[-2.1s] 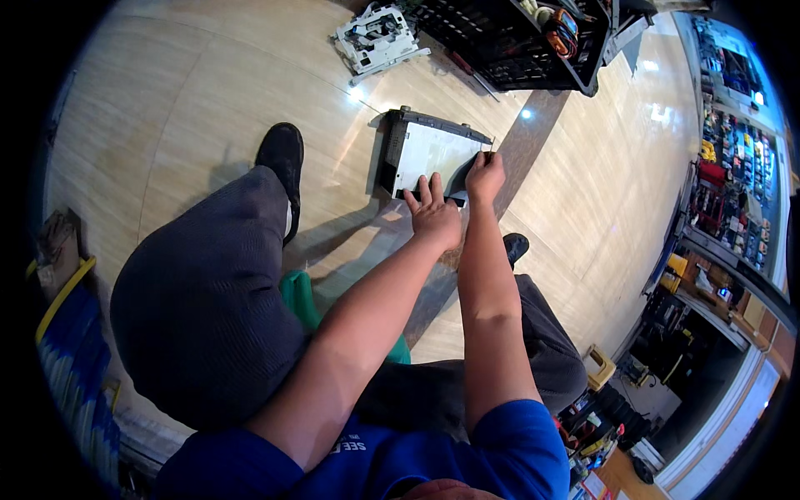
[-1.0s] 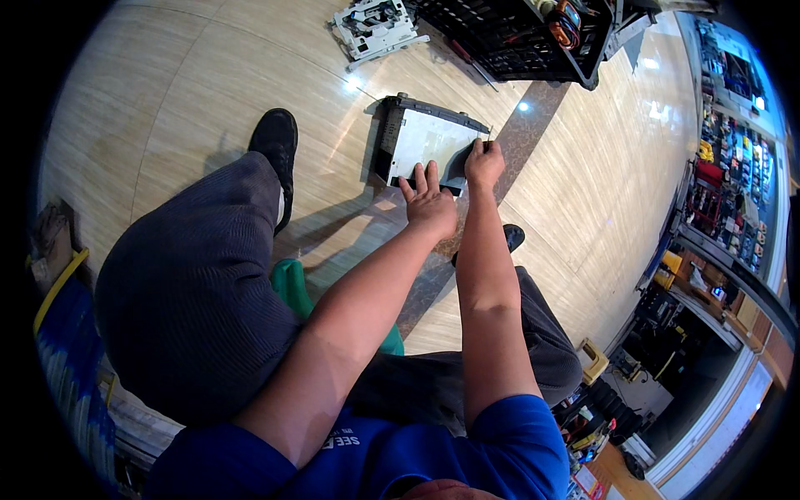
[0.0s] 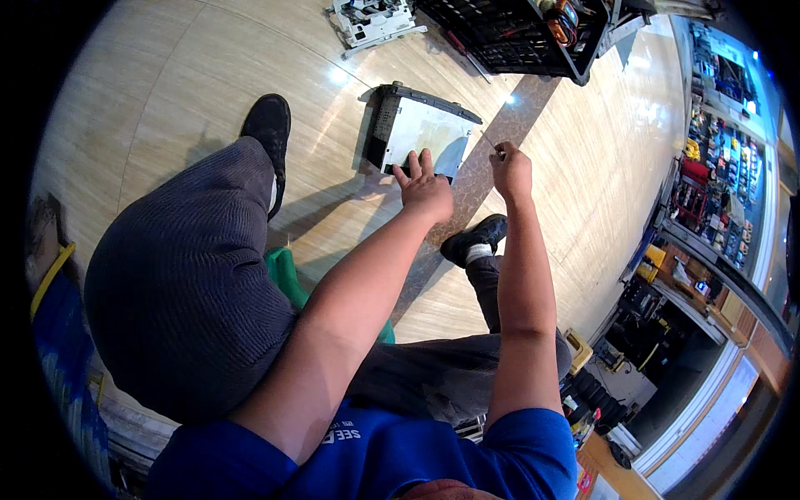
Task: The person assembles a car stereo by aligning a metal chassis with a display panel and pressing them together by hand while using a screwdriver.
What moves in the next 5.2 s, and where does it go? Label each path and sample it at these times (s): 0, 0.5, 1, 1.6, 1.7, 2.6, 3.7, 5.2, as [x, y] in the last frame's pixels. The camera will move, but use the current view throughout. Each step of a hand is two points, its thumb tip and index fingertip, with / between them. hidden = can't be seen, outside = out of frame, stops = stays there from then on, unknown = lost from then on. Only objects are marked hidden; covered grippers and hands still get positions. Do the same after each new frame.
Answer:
right hand: [494, 155]/[496, 149] [497, 149]/[492, 145] [496, 139]/[493, 141] [489, 137]/[490, 131] [485, 136]/[489, 129] [494, 133]/[499, 128] [502, 144]/[505, 139] [496, 129]/[502, 122]

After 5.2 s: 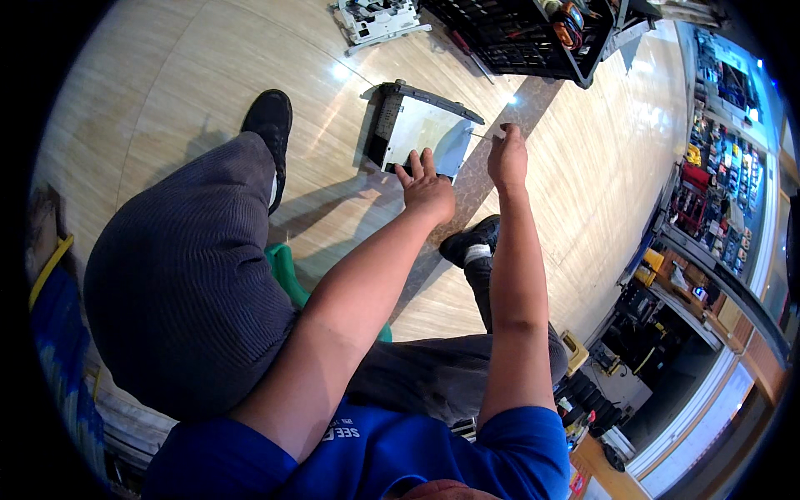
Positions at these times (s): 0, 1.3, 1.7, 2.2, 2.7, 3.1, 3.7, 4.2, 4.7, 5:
left hand: [440, 194]/[438, 178] [441, 195]/[439, 178] [441, 196]/[440, 176] [441, 196]/[439, 177] [437, 193]/[435, 180] [422, 185]/[419, 147] [407, 171]/[379, 136] stops
right hand: [498, 130]/[504, 123] [499, 133]/[506, 128] [501, 131]/[505, 126] [502, 136]/[505, 136] [500, 133]/[501, 132] [496, 134]/[499, 134] [501, 135]/[503, 139] [502, 135]/[505, 141] [501, 137]/[503, 139] [497, 132]/[500, 132]

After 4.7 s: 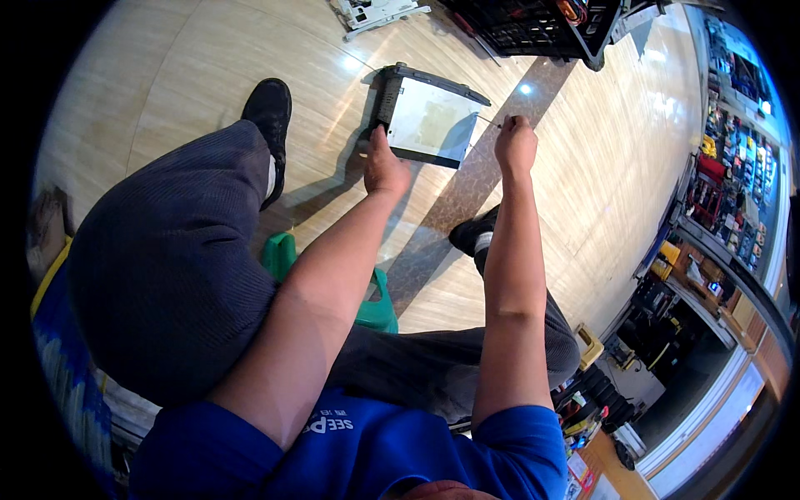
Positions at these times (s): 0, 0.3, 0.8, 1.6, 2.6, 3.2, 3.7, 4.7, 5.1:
silver metal car stereo: [429, 114] [429, 114] [424, 116] [437, 112] [442, 96] stops
small thin screwdriver: [499, 125] [499, 122] [495, 140] [503, 130] [480, 157] [470, 144] [476, 153] [502, 146] [527, 113]
left hand: [406, 159]/[378, 128] [407, 159]/[379, 125] [401, 162]/[375, 130] [446, 105]/[427, 82] [425, 92]/[424, 43] [425, 89]/[438, 53] [425, 90]/[439, 54] [432, 93]/[439, 56] [436, 98]/[447, 61]
right hand: [507, 119]/[510, 121] [503, 113]/[506, 114] [493, 137]/[500, 141] [506, 116]/[504, 126] [471, 156]/[471, 158] [469, 150]/[468, 149] [471, 154]/[473, 156] [484, 143]/[484, 143] [511, 105]/[511, 103]

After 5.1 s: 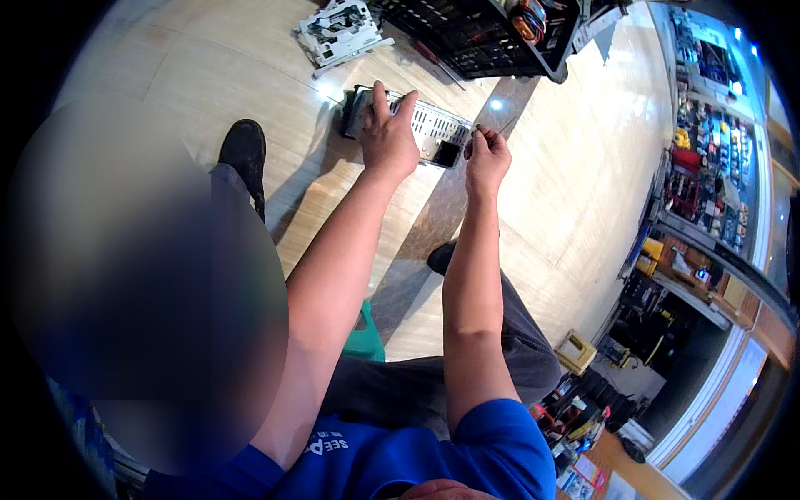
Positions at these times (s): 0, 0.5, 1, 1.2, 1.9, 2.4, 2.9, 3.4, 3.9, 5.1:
small thin screwdriver: [492, 136] [491, 122] [486, 116] stops
right hand: [477, 130]/[476, 128] [468, 123]/[468, 121] [468, 122]/[471, 121] [466, 121]/[469, 123] [464, 120]/[468, 122] [461, 120]/[466, 121] stops

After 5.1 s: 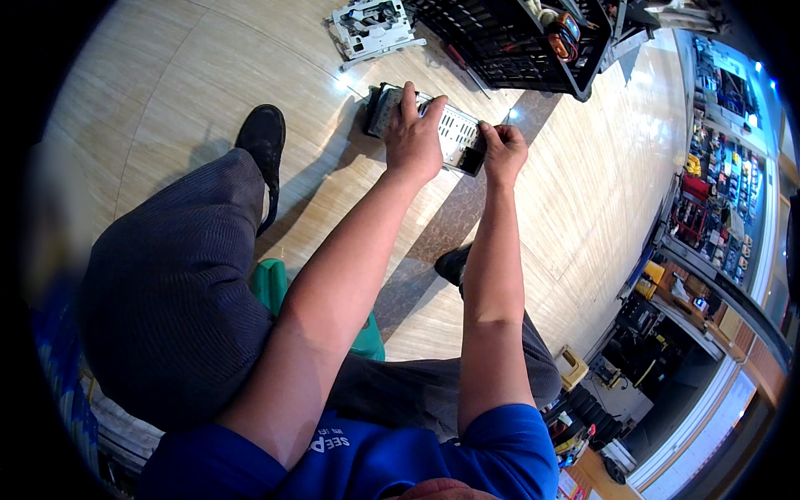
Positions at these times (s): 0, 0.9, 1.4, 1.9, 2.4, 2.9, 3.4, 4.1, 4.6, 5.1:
small thin screwdriver: [509, 125] [510, 125] [508, 127] [508, 127] [509, 127] [508, 127] [506, 128] [516, 140] [501, 144] [496, 139]
right hand: [484, 124]/[489, 132] [482, 125]/[489, 132] [483, 125]/[490, 132] [486, 125]/[490, 133] [488, 125]/[491, 135] [487, 124]/[491, 135] [487, 121]/[491, 135] [504, 133]/[494, 135] [489, 146]/[491, 144] [486, 143]/[490, 144]

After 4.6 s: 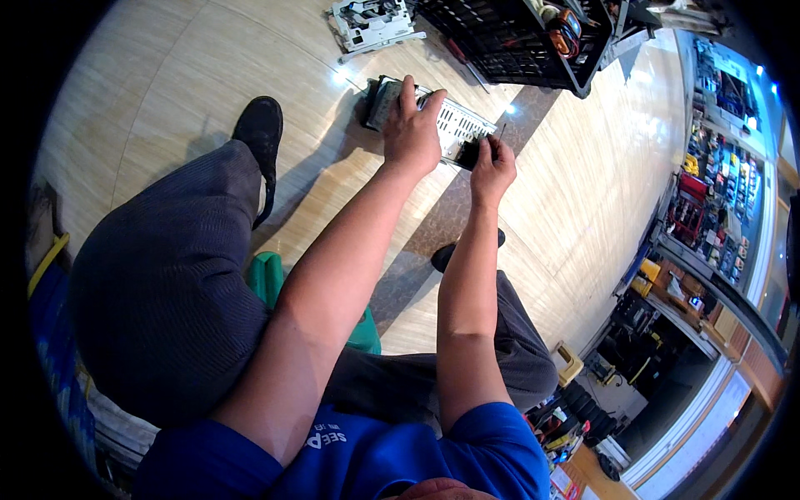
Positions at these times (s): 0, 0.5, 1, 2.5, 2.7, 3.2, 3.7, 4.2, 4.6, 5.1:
small thin screwdriver: [499, 139] [494, 133] [503, 123] [503, 118] [502, 119] [504, 119] [512, 125] [479, 125] [495, 128] [490, 132]
right hand: [486, 140]/[489, 138] [484, 137]/[487, 138] [490, 127]/[494, 130] [485, 124]/[489, 124] [484, 124]/[488, 125] [489, 123]/[491, 122] [494, 128]/[495, 128] [453, 132]/[453, 126] [469, 132]/[473, 131] [465, 138]/[471, 139]

